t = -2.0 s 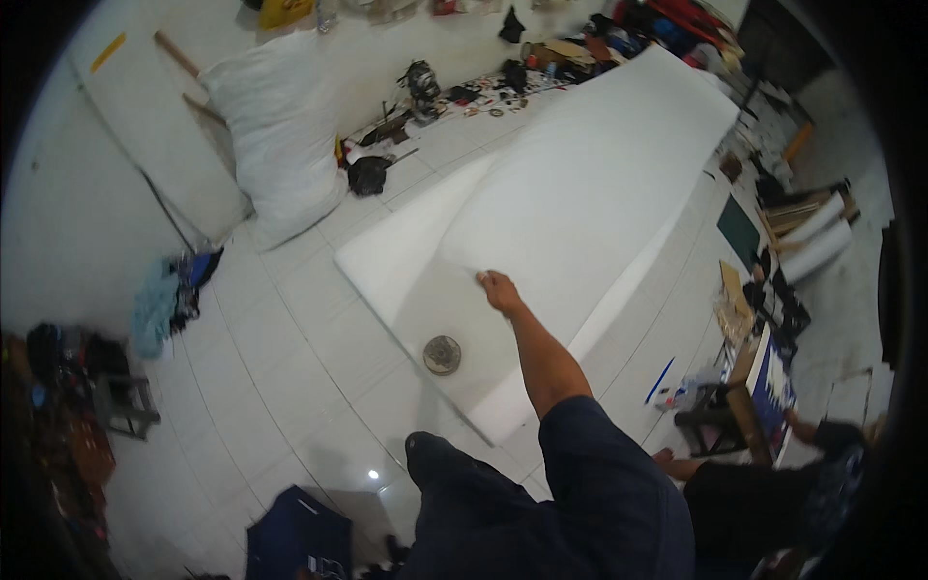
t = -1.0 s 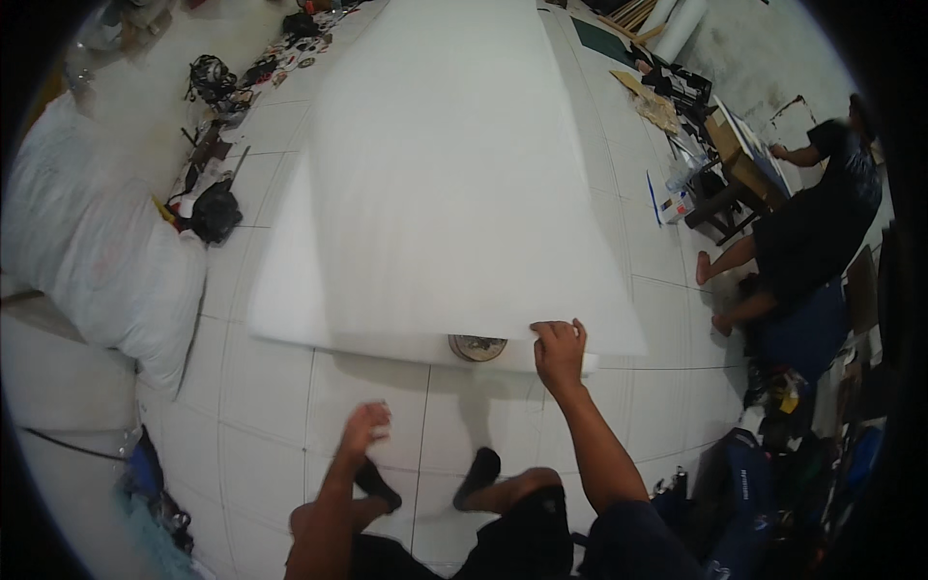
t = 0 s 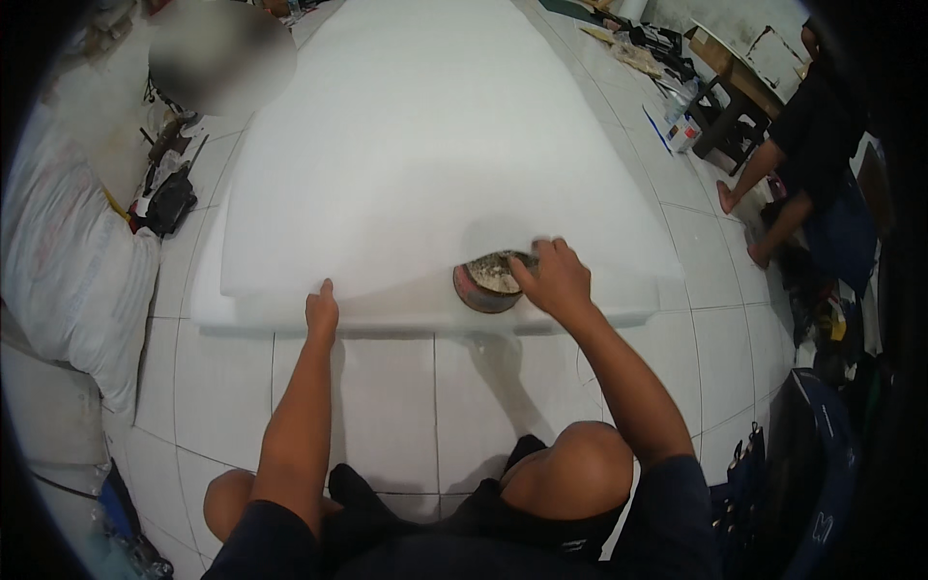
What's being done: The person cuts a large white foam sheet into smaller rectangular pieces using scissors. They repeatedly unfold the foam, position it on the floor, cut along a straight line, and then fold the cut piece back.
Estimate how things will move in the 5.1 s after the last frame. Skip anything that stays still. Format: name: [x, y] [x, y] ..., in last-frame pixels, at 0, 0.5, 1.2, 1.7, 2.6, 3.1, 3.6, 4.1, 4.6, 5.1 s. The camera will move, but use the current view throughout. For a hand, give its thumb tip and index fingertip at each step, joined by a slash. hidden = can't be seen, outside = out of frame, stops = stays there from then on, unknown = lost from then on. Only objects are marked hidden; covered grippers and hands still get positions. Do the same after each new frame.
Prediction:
large white foam sheet: [435, 152] [430, 168] [437, 186] [475, 204] [506, 193] [458, 209] [436, 223] [436, 230] [376, 123] [376, 123]
round concrete-filled can weight: [490, 281] [493, 272] [493, 364] [484, 354] [490, 353] [490, 353] [490, 353] [490, 353] [490, 353] [483, 361]
left hand: [328, 279]/[321, 296] [342, 282]/[331, 300] [341, 291]/[330, 311] [328, 304]/[312, 317] [305, 304]/[293, 309] [261, 285]/[262, 288] [218, 301]/[179, 313] [414, 333]/[412, 292] [397, 336]/[400, 294] [405, 336]/[408, 295]
right hand: [526, 258]/[544, 243] [502, 249]/[524, 244] [498, 344]/[517, 338] [472, 355]/[492, 349] [642, 286]/[652, 301] [651, 294]/[661, 306] [647, 288]/[655, 303] [652, 288]/[655, 299] [602, 299]/[621, 289] [476, 368]/[488, 360]

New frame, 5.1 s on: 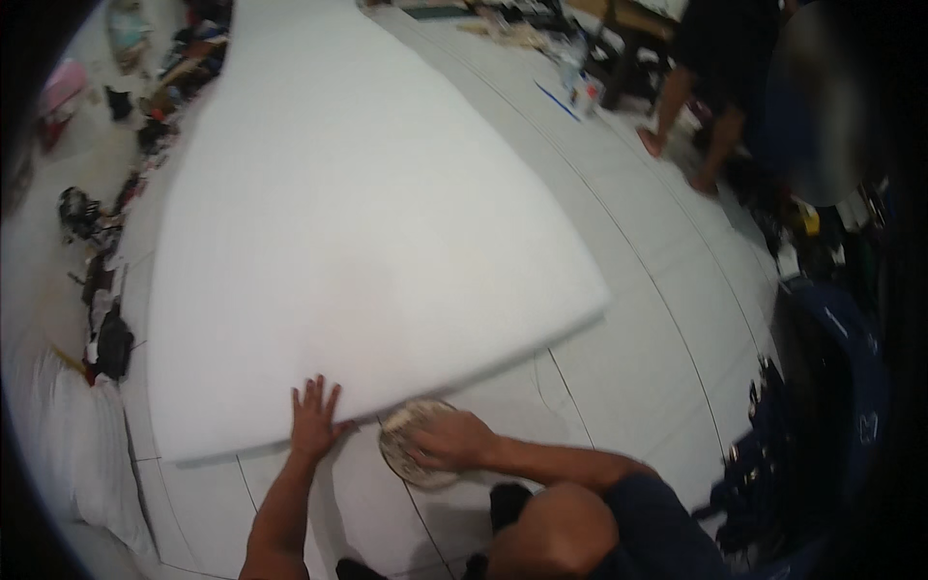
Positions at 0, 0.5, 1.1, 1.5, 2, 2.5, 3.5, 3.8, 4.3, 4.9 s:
round concrete-filled can weight: [420, 442] [381, 355] [363, 313] stops
left hand: [350, 426]/[337, 387] [356, 425]/[342, 385] [363, 467]/[343, 430] outside [465, 352]/[420, 408] [453, 60]/[433, 83] [396, 9]/[391, 21] outside outside outside
right hand: [415, 452]/[425, 440] [374, 347]/[394, 337] [379, 368]/[392, 327] [756, 533]/[756, 528] [776, 194]/[774, 207] [715, 113]/[722, 134] outside outside outside outside

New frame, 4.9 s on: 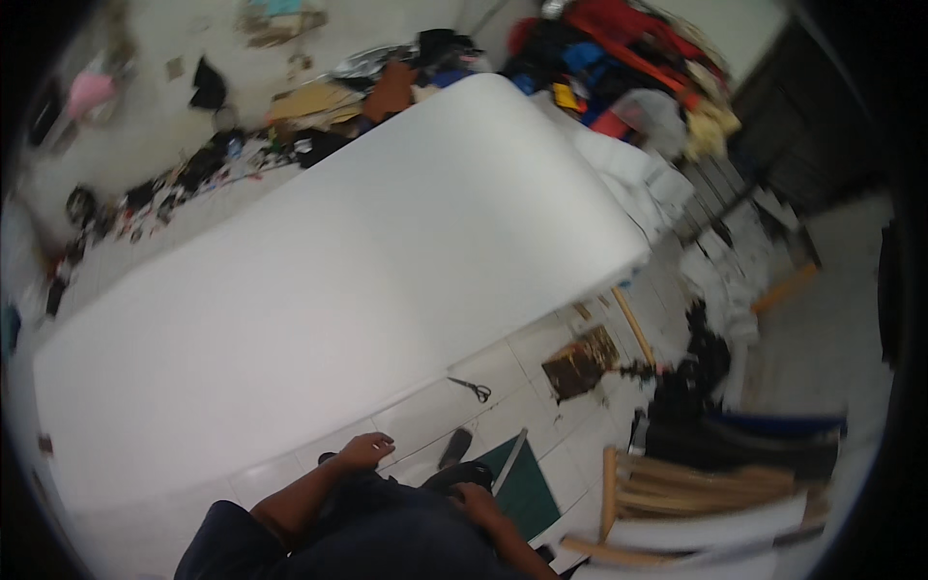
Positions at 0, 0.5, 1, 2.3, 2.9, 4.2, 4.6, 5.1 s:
large white foam sheet: [348, 283] [348, 283] [348, 283] [367, 319] [369, 325] [330, 354] [331, 347] [418, 306]
left hand: [391, 449]/[387, 440] [492, 536]/[494, 530] [377, 404]/[371, 425] [357, 397]/[355, 400] [356, 394]/[359, 396] [355, 399]/[361, 407] [359, 395]/[368, 411] [351, 396]/[351, 411]
right hand: [449, 500]/[454, 487] [551, 468]/[551, 469] [546, 316]/[543, 313] [455, 346]/[455, 347] [444, 353]/[443, 343] [438, 362]/[435, 353] [454, 353]/[453, 359] [434, 371]/[427, 360]

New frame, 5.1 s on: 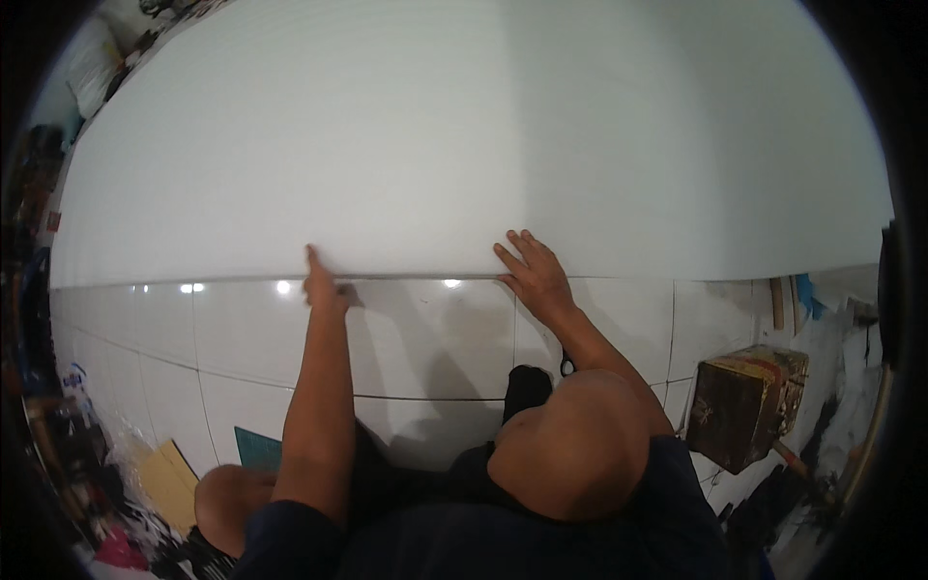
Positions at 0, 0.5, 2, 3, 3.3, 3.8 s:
black scissors: [566, 364] hidden [521, 315] [493, 260] [477, 257] [463, 225]
left hand: [309, 241]/[315, 274] [443, 292]/[450, 241] [487, 284]/[486, 246] [463, 273]/[463, 263] [430, 271]/[432, 261] [425, 278]/[428, 267]
right hand: [505, 284]/[501, 248] [507, 292]/[516, 260] [508, 361]/[506, 367] [484, 294]/[488, 314] [458, 280]/[470, 305] [443, 247]/[451, 265]

